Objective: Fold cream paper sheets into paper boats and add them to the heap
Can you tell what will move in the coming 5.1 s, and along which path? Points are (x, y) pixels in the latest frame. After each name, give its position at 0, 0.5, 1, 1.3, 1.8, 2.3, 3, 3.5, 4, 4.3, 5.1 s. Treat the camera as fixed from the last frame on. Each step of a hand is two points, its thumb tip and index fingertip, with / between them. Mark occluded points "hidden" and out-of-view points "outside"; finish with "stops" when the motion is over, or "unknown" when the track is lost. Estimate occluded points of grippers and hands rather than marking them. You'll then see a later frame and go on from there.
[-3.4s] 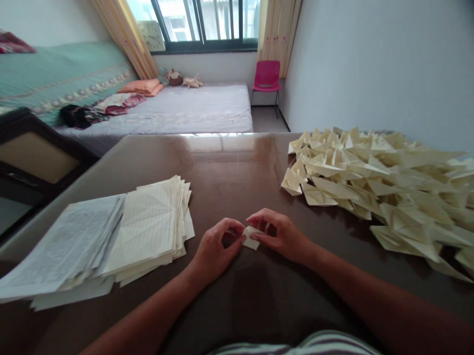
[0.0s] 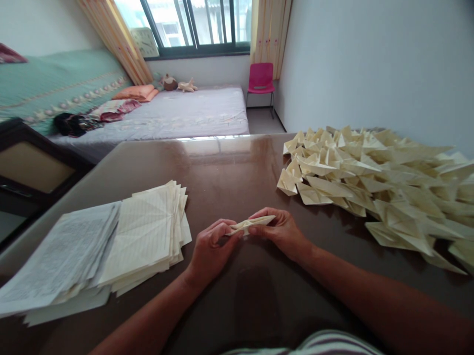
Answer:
cream paper boat: (251, 224) (244, 226) (244, 230) (246, 226) (248, 230) (247, 229) (246, 226) (246, 208) outside hidden hidden
left hand: (240, 233)/(234, 242) (233, 237)/(235, 237) (235, 239)/(238, 239) (237, 233)/(235, 238) (239, 233)/(236, 235) (239, 233)/(237, 235) (237, 233)/(237, 236) (230, 224)/(228, 205) (232, 225)/(234, 218) (236, 234)/(242, 230) (156, 271)/(159, 233)
right hand: (250, 231)/(250, 223) (254, 233)/(250, 225) (254, 228)/(255, 228) (254, 231)/(259, 228) (255, 231)/(250, 227) (253, 234)/(253, 231) (258, 229)/(258, 228) (262, 207)/(261, 209) outside/(464, 183) (341, 202)/(333, 201) (260, 244)/(258, 244)

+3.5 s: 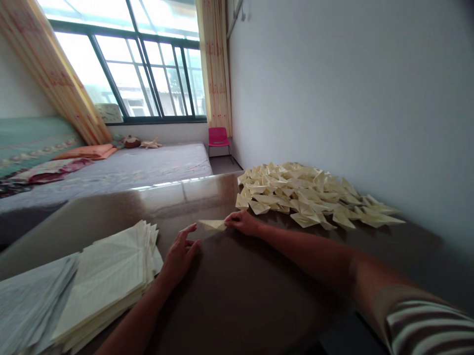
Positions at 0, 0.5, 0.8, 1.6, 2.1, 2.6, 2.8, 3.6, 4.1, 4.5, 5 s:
cream paper boat: (213, 226) (321, 183) hidden hidden hidden hidden hidden hidden hidden hidden hidden
cream lined paper sheet: (105, 274) (105, 274) (105, 274) (115, 277) (116, 279) (219, 248) (225, 244) (217, 237) stops
left hand: (201, 240)/(199, 227) (203, 241)/(205, 239) (207, 249)/(213, 247) (131, 301)/(131, 270) (127, 290)/(135, 273) (228, 270)/(235, 254) (224, 279)/(231, 252) (209, 252)/(214, 243) (210, 253)/(213, 246) (224, 265)/(230, 247) (226, 265)/(231, 247)
right hand: (226, 222)/(226, 224) (318, 178)/(318, 181) (267, 201)/(266, 203) (227, 250)/(227, 253) (227, 250)/(227, 254) (238, 252)/(224, 252) (242, 244)/(234, 251) (233, 233)/(230, 233) (233, 233)/(230, 234) (233, 232)/(230, 233) (236, 234)/(229, 235)

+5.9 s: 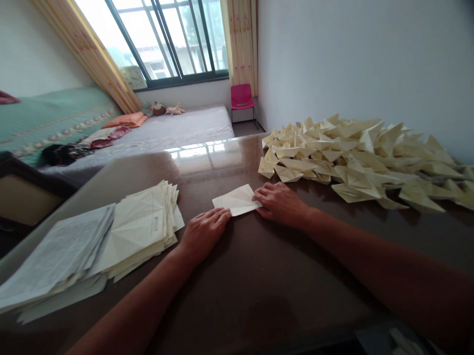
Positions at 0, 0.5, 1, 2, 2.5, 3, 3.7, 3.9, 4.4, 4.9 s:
cream lined paper sheet: (236, 201) (243, 219) (242, 220) (242, 219) stops
left hand: (224, 222)/(231, 216) (226, 228)/(235, 223) (221, 242)/(236, 242) (230, 241)/(237, 222) (240, 257)/(243, 223) (239, 255)/(245, 226) (233, 255)/(240, 230) (228, 249)/(237, 235) (231, 232)/(231, 207) (233, 230)/(233, 204)
right hand: (258, 211)/(255, 202) (256, 218)/(258, 219) (254, 221)/(258, 224) (252, 214)/(261, 215) (252, 211)/(260, 213) (253, 209)/(251, 198) (263, 239)/(255, 229) (265, 238)/(259, 230) (253, 227)/(254, 220) (251, 228)/(251, 219)

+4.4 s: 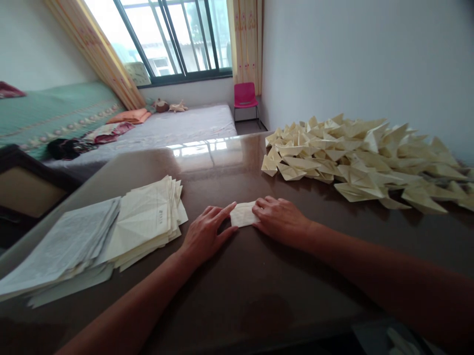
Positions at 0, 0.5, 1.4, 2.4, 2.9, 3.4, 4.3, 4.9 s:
left hand: (234, 227)/(235, 203) (236, 225)/(237, 199) (229, 218)/(236, 208) (228, 233)/(240, 231) (229, 234)/(239, 230) (233, 236)/(244, 227) (237, 239)/(250, 228) (236, 237)/(250, 226)
right hand: (255, 222)/(256, 216) (253, 223)/(254, 215) (252, 203)/(252, 184) (252, 228)/(261, 232) (252, 217)/(262, 219) (252, 216)/(263, 220) (260, 229)/(257, 231) (265, 223)/(263, 224)

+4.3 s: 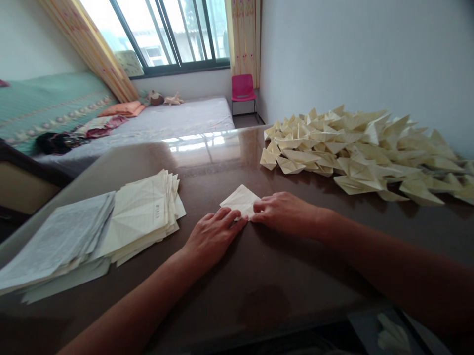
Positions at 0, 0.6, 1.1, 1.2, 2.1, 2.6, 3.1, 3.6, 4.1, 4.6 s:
cream lined paper sheet: (241, 203) (242, 204) (242, 205) (241, 204) (246, 223) (244, 216) (245, 216) (243, 216) (243, 215) (242, 211)
left hand: (236, 232)/(248, 221) (235, 230)/(248, 219) (223, 215)/(235, 203) (223, 214)/(235, 202) (244, 242)/(247, 236) (244, 226)/(236, 238) (242, 222)/(234, 235) (242, 223)/(233, 235) (242, 222)/(232, 235) (251, 237)/(255, 226)
right hand: (259, 222)/(255, 224) (263, 216)/(262, 217) (261, 218)/(257, 217) (261, 214)/(257, 213) (252, 204)/(248, 209) (258, 220)/(255, 224) (264, 231)/(254, 224) (255, 223)/(258, 224) (254, 222)/(254, 220) (253, 220)/(255, 220)

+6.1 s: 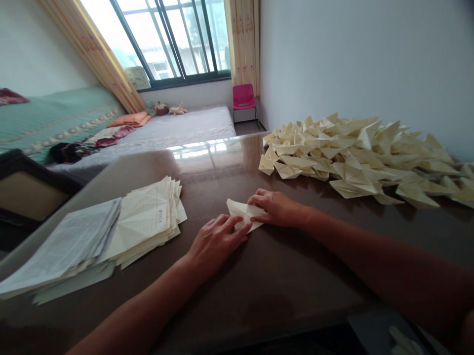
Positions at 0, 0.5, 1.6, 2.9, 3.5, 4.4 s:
cream lined paper sheet: (245, 214) (248, 223) stops
left hand: (242, 237)/(250, 224) (247, 243)/(245, 224) (236, 230)/(232, 236) (233, 227)/(235, 218) (236, 237)/(246, 224) (231, 239)/(235, 231)
right hand: (253, 220)/(249, 206) (255, 230)/(247, 237) (256, 220)/(252, 222) (249, 216)/(252, 214) (251, 219)/(248, 218) (253, 217)/(258, 208)

